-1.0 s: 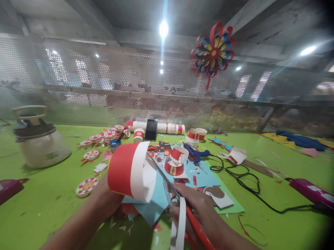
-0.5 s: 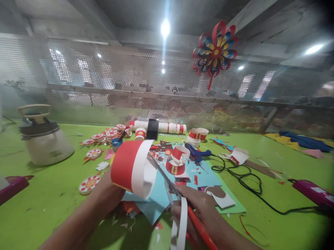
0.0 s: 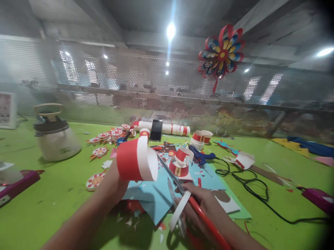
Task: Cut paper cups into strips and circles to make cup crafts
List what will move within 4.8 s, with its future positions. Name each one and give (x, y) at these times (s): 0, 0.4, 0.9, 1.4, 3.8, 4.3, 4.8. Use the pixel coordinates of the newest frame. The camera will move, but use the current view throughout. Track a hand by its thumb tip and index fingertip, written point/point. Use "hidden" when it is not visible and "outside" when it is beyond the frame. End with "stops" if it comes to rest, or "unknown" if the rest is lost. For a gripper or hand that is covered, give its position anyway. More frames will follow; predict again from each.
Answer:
red and yellow handled scissors: (185, 196) (188, 185) (177, 195) (183, 186) hidden (179, 190) (180, 192)
red and white paper cup: (137, 160) (141, 156) (129, 158) (147, 152) (160, 155) stops
curled white paper strip: (180, 210) (185, 207) (163, 217) (158, 218) stops
left hand: (144, 158)/(142, 157) (139, 153)/(130, 147) (138, 151)/(135, 150) (151, 166)/(152, 159) (156, 159)/(164, 163) (155, 159)/(162, 165) (156, 160)/(164, 166)
right hand: (176, 203)/(175, 199) (181, 197)/(176, 188) (173, 211)/(174, 194) (177, 188)/(174, 194) unknown

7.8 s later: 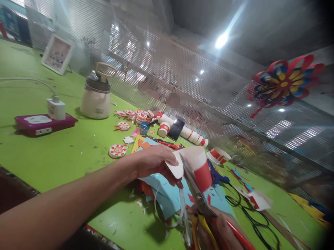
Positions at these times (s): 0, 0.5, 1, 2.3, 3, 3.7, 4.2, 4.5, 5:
red and yellow handled scissors: hidden hidden (203, 209) (189, 191) (186, 190) (223, 178) (207, 185) (208, 186) (213, 190)
red and white paper cup: (196, 167) (194, 176) (190, 194) (169, 184) (169, 184) hidden hidden hidden hidden
white paper circle: (175, 165) (172, 169) (169, 174) (164, 134) (164, 131) (176, 144) (186, 140) (196, 142) (198, 150)
left hand: (178, 167)/(182, 171) (174, 171)/(177, 176) (171, 177)/(174, 179) (170, 140)/(167, 137) (167, 136)/(168, 134) (181, 148)/(181, 148) (196, 142)/(191, 140) (210, 144)/(202, 139) (206, 151)/(199, 150)

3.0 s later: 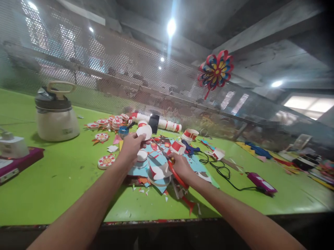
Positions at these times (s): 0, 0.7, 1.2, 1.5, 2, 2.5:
red and yellow handled scissors: (173, 169) (191, 150) (181, 158) (182, 159) (185, 160) (185, 160)
white paper circle: (144, 132) (155, 139) (162, 134) (169, 134) (171, 138) (173, 140)
left hand: (148, 135)/(147, 134) (160, 141)/(160, 140) (168, 134)/(165, 133) (177, 133)/(172, 130) (176, 137)/(173, 138) (178, 138)/(175, 140)
right hand: (166, 164)/(166, 160) (179, 146)/(181, 146) (187, 160)/(172, 160) (187, 160)/(170, 157) (188, 160)/(172, 160) (188, 164)/(173, 161)

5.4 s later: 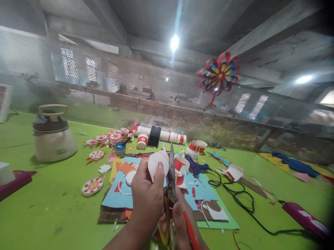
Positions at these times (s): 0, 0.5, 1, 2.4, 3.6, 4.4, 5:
white paper circle: (158, 165) (158, 164) (156, 165) (154, 164) (153, 164) (152, 164) (149, 164)
left hand: (161, 162)/(161, 167) (161, 162)/(161, 167) (161, 162)/(160, 168) (158, 160)/(156, 167) (159, 160)/(156, 165) (158, 160)/(155, 163) (156, 160)/(154, 163)
right hand: (176, 201)/(160, 197) (175, 200)/(159, 198) (176, 201)/(159, 199) (176, 200)/(159, 201) (176, 198)/(160, 199) (175, 199)/(158, 203) (173, 198)/(158, 205)

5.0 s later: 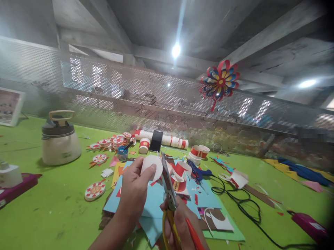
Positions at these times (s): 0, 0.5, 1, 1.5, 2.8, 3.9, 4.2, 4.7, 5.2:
red and yellow handled scissors: (171, 201) (171, 202) (171, 203) (171, 203) (169, 204) (175, 193) (176, 190) (174, 194) (174, 196)
white paper circle: (152, 168) (151, 168) (151, 168) (149, 167) (146, 166) (144, 164) (150, 162) (154, 165) (156, 171)
left hand: (158, 164)/(156, 167) (157, 164)/(155, 167) (156, 164)/(155, 165) (155, 163)/(155, 161) (153, 161)/(152, 159) (150, 160)/(149, 160) (157, 163)/(154, 158) (160, 167)/(162, 167) (160, 172)/(163, 171)
right hand: (175, 204)/(160, 211) (177, 204)/(160, 212) (177, 204)/(159, 216) (176, 204)/(159, 217) (174, 206)/(160, 222) unknown

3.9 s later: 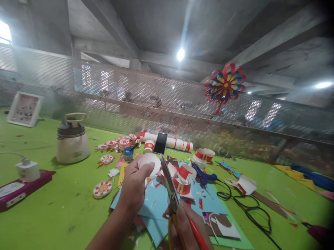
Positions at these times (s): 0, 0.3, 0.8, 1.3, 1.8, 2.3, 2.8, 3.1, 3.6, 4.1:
white paper circle: (150, 165) (155, 163) (160, 166) (161, 172) stops
left hand: (156, 161)/(155, 161) (162, 164)/(159, 159) (166, 168)/(167, 168) (166, 173)/(168, 172) (166, 174)/(166, 175) stops

